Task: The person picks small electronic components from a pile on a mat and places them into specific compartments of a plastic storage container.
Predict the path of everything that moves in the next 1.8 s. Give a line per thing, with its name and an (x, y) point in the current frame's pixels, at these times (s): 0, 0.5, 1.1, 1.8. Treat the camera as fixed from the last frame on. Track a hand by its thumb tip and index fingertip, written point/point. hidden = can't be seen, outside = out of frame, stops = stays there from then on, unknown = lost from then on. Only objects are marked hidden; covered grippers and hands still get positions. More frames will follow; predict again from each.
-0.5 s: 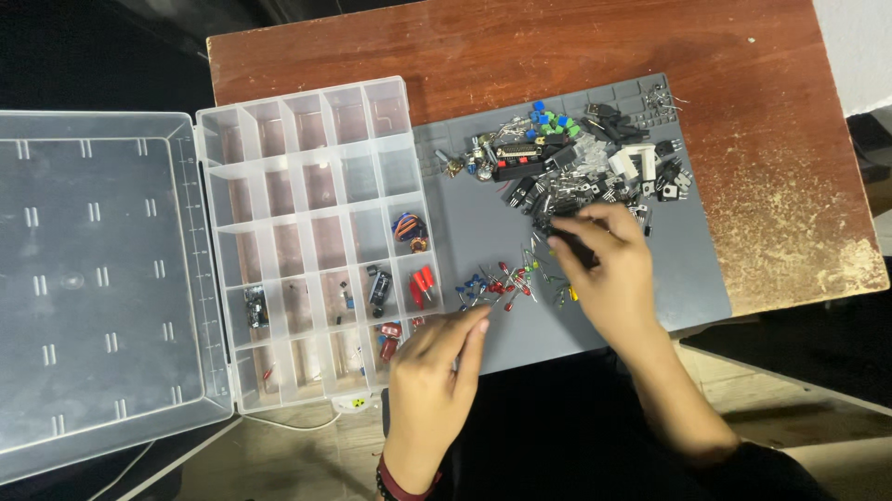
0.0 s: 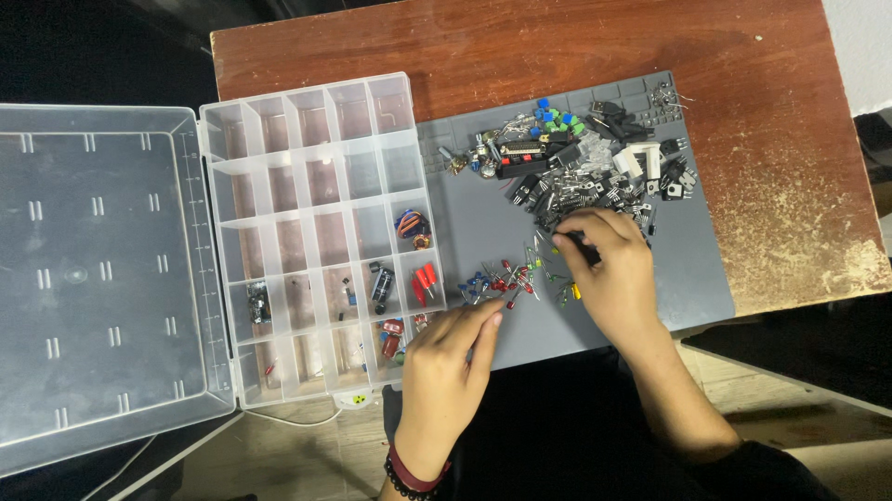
small dark electronic component: hidden hidden (559, 234) (519, 275)
left hand: (493, 319)/(501, 303) (496, 319)/(503, 301) (498, 316)/(505, 300) (519, 305)/(510, 283)
right hand: (559, 239)/(559, 233) (558, 243)/(560, 237) (570, 242)/(561, 231) (523, 288)/(528, 269)

